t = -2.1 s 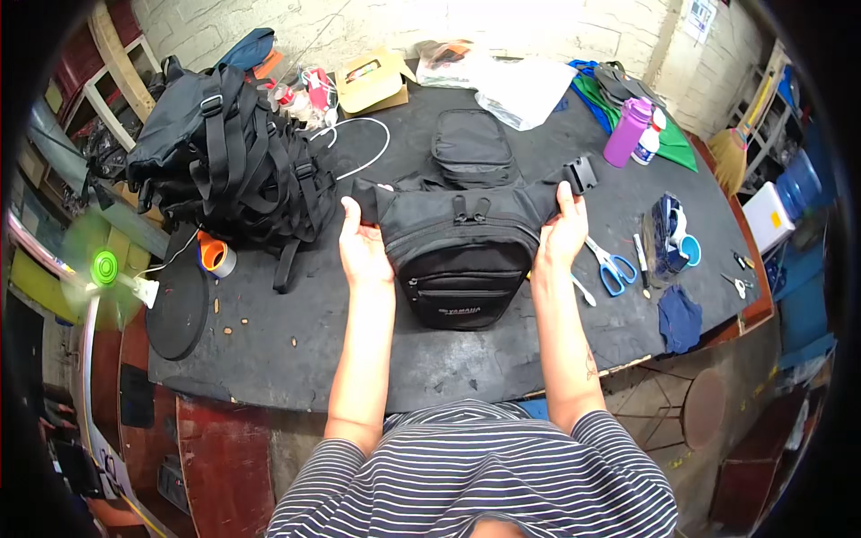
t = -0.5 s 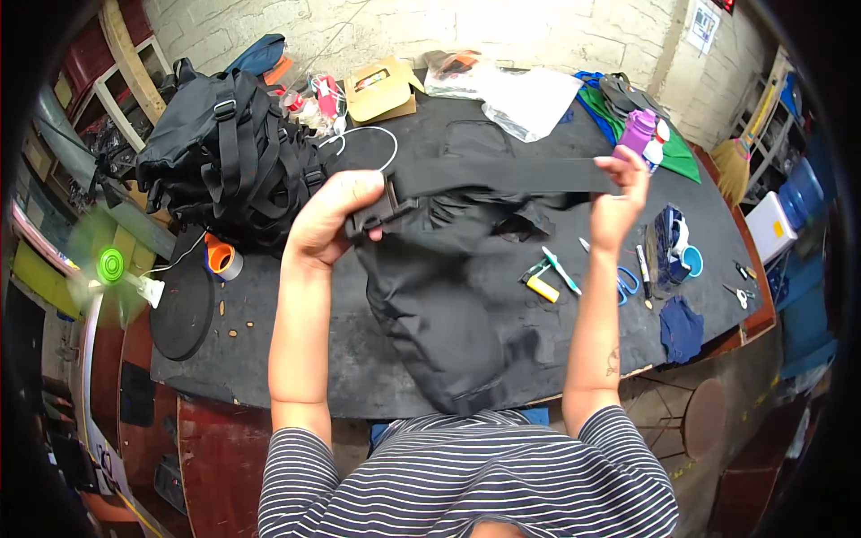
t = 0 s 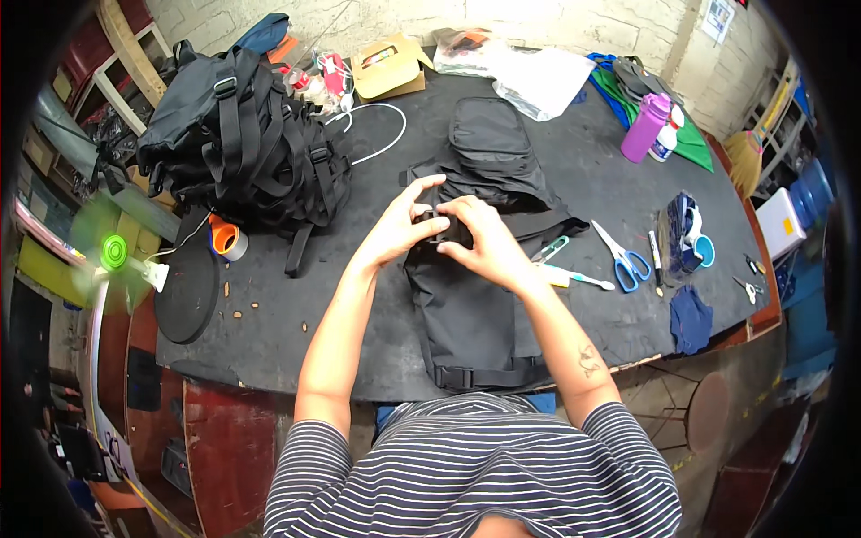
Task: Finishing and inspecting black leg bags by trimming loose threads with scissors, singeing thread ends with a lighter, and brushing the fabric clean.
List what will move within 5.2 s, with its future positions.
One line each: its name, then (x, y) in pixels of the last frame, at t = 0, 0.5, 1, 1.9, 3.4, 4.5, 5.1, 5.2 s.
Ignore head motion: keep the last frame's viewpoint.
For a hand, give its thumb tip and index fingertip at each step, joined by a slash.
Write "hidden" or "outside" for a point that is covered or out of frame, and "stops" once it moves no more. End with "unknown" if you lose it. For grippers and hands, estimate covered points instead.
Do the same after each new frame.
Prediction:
black leg bag with Yamaha logo: (464, 312) (458, 314) (424, 290) (439, 289) (464, 305) (461, 309) (457, 311) (453, 311)
left hand: (443, 227)/(440, 184) (438, 240)/(437, 208) (334, 209)/(354, 198) (358, 220)/(369, 207) (370, 228)/(360, 204) (481, 226)/(470, 193) (469, 227)/(458, 203) (463, 232)/(449, 209)
right hand: (444, 254)/(443, 212) (438, 268)/(438, 233) (694, 110)/(698, 113) (550, 136)/(544, 95) (509, 233)/(488, 185) (536, 225)/(538, 224) (563, 264)/(566, 256) (554, 274)/(557, 262)

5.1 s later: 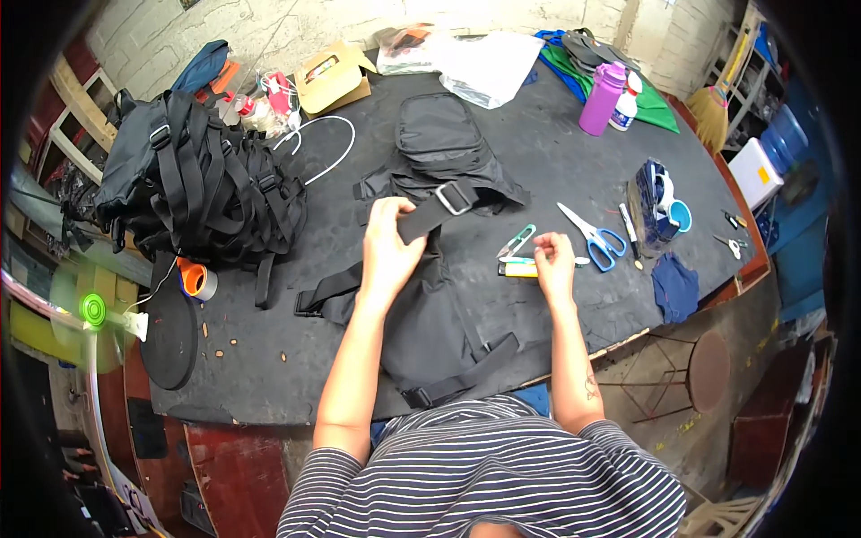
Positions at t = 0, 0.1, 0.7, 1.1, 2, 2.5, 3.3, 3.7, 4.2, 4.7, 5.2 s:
black leg bag with Yamaha logo: (428, 320) (423, 321) (427, 324) (428, 329) (436, 345) (435, 347) (427, 341) (419, 339) (421, 330) stops
yellow lighter: (518, 269) (516, 270) (504, 277) (487, 282) (412, 301) (449, 274) (408, 278) (410, 253) (413, 230) (420, 235) (427, 236)
left hand: (428, 232)/(413, 210) (422, 239)/(404, 217) (422, 226)/(399, 206) (411, 203)/(414, 212) (392, 208)/(407, 219) (464, 242)/(431, 216) (395, 206)/(396, 222) (385, 173)/(383, 195) (397, 169)/(392, 182) (401, 172)/(394, 184) (409, 173)/(400, 185)
right hand: (535, 253)/(537, 244) (528, 264)/(529, 251) (509, 276)/(514, 260) (478, 241)/(486, 238) (424, 248)/(440, 239) (460, 215)/(465, 223) (421, 242)/(434, 232) (411, 220)/(429, 204) (415, 206)/(430, 195) (419, 211)/(434, 200) (422, 209)/(436, 202)

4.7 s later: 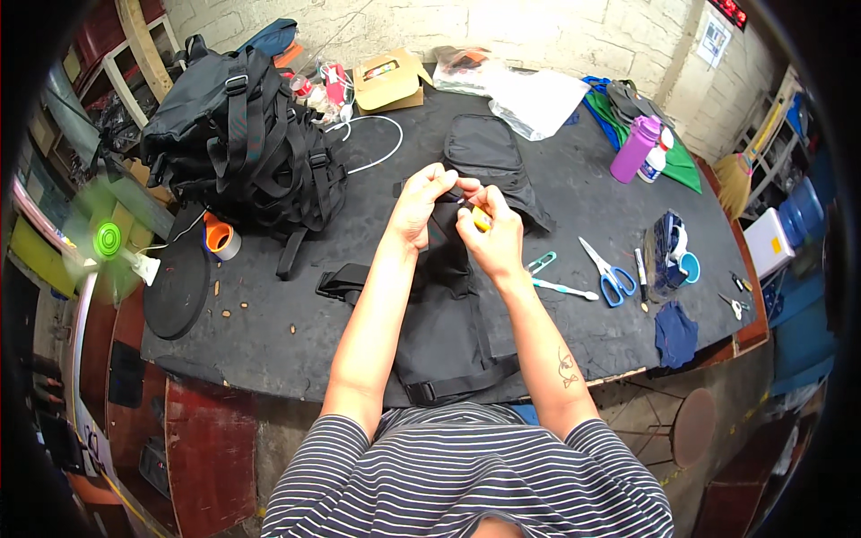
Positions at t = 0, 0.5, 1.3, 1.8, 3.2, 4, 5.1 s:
yellow lighter: (479, 218) (483, 222) (496, 220) (502, 221) (497, 212) (496, 205) (493, 207)
left hand: (452, 174)/(443, 184) (458, 177)/(447, 187) (477, 178)/(465, 186) (483, 180)/(469, 186) (478, 177)/(466, 186) (478, 170)/(460, 179) (471, 173)/(458, 186)
right hand: (461, 213)/(475, 206) (463, 213)/(476, 209) (478, 211)/(490, 211) (484, 211)/(494, 211) (485, 206)/(492, 206) (479, 204)/(489, 197) (475, 203)/(488, 200)

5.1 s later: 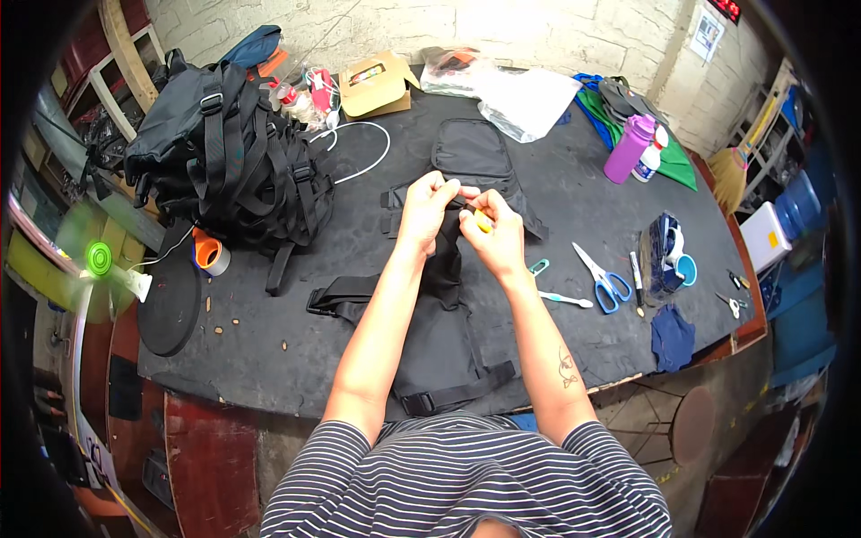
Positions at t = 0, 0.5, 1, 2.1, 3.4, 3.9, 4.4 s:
black leg bag with Yamaha logo: (437, 339) (440, 341) (424, 332) (417, 269) (409, 273) (412, 279) (397, 272)
yellow lighter: (482, 221) (480, 221) (537, 208) (555, 318) (555, 318) (555, 318) (548, 308)
left hand: (459, 184)/(446, 197) (449, 180)/(436, 201) (464, 256)/(461, 216) (421, 335)/(420, 323) (420, 347)/(423, 313) (363, 304)/(375, 317) (481, 277)/(479, 283)
right hand: (463, 215)/(477, 210) (461, 216)/(476, 209) (524, 196)/(518, 191) (490, 307)/(486, 286) (505, 289)/(519, 277) (503, 289)/(514, 281) (534, 300)/(541, 293)

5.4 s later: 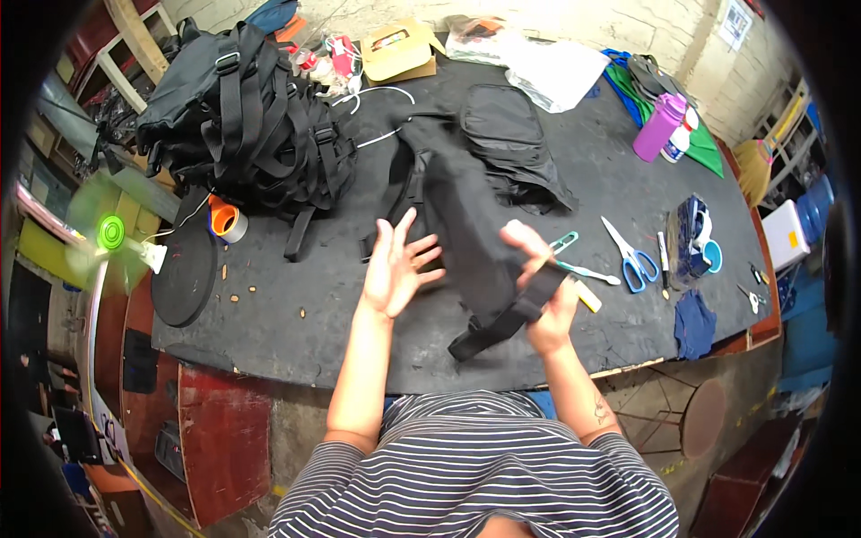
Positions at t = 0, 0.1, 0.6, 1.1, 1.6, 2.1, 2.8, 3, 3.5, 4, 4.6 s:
black leg bag with Yamaha logo: (468, 235) (441, 251) (446, 261) (456, 267) (467, 260) (472, 259) (463, 248) (437, 261) (530, 185) (381, 30) (392, 115)
left hand: (381, 222)/(422, 217) (357, 219)/(417, 200) unknown
right hand: (528, 277)/(516, 266) (450, 359)/(449, 342) (408, 323)/(412, 252) (546, 207)/(509, 209) (571, 210)/(565, 185) (574, 204)/(580, 172) (473, 241)/(460, 184) (443, 328)/(428, 230) (538, 120)/(530, 117) (364, 69)/(374, 58) (564, 301)/(581, 275)

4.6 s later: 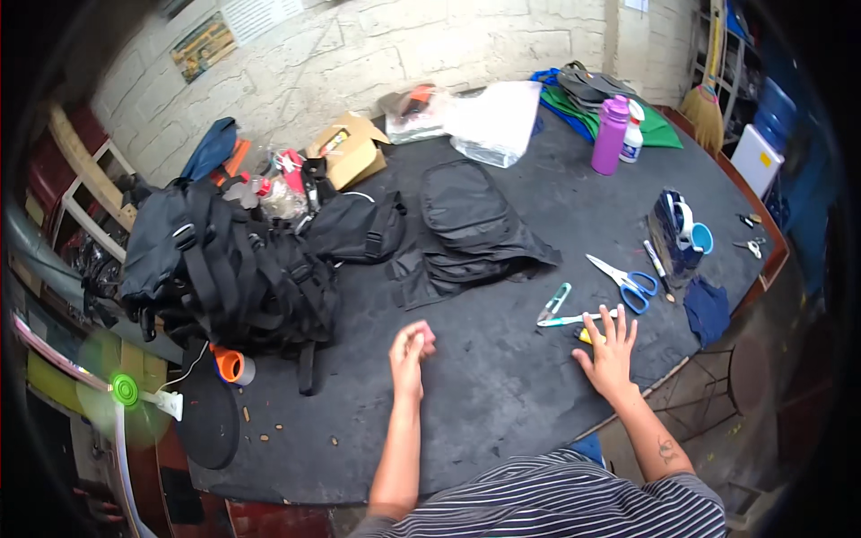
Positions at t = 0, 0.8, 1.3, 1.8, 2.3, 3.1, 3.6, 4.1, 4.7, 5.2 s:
black leg bag without straps: (468, 226) (434, 317) (431, 349) (436, 341) (434, 339) (441, 342) (444, 331) stops
teal thread snips: (554, 303) (554, 303) (553, 292) (547, 341) (537, 338) (541, 349) (539, 340) (524, 358) stops
left hand: (417, 331)/(422, 322) (351, 304)/(371, 285) (502, 375)/(498, 358) (485, 364)/(483, 348) (492, 341)/(489, 334) (483, 339)/(482, 336) (492, 362)/(487, 339) (500, 354)/(494, 335) stops
right hand: (576, 350)/(584, 320) (581, 338)/(593, 311) (568, 290)/(563, 275) (547, 320)/(536, 321) (506, 347)/(520, 323) (520, 345)/(525, 330) (514, 349)/(531, 318) (522, 356)/(531, 336) (522, 354)/(529, 341) (527, 355)/(531, 343)

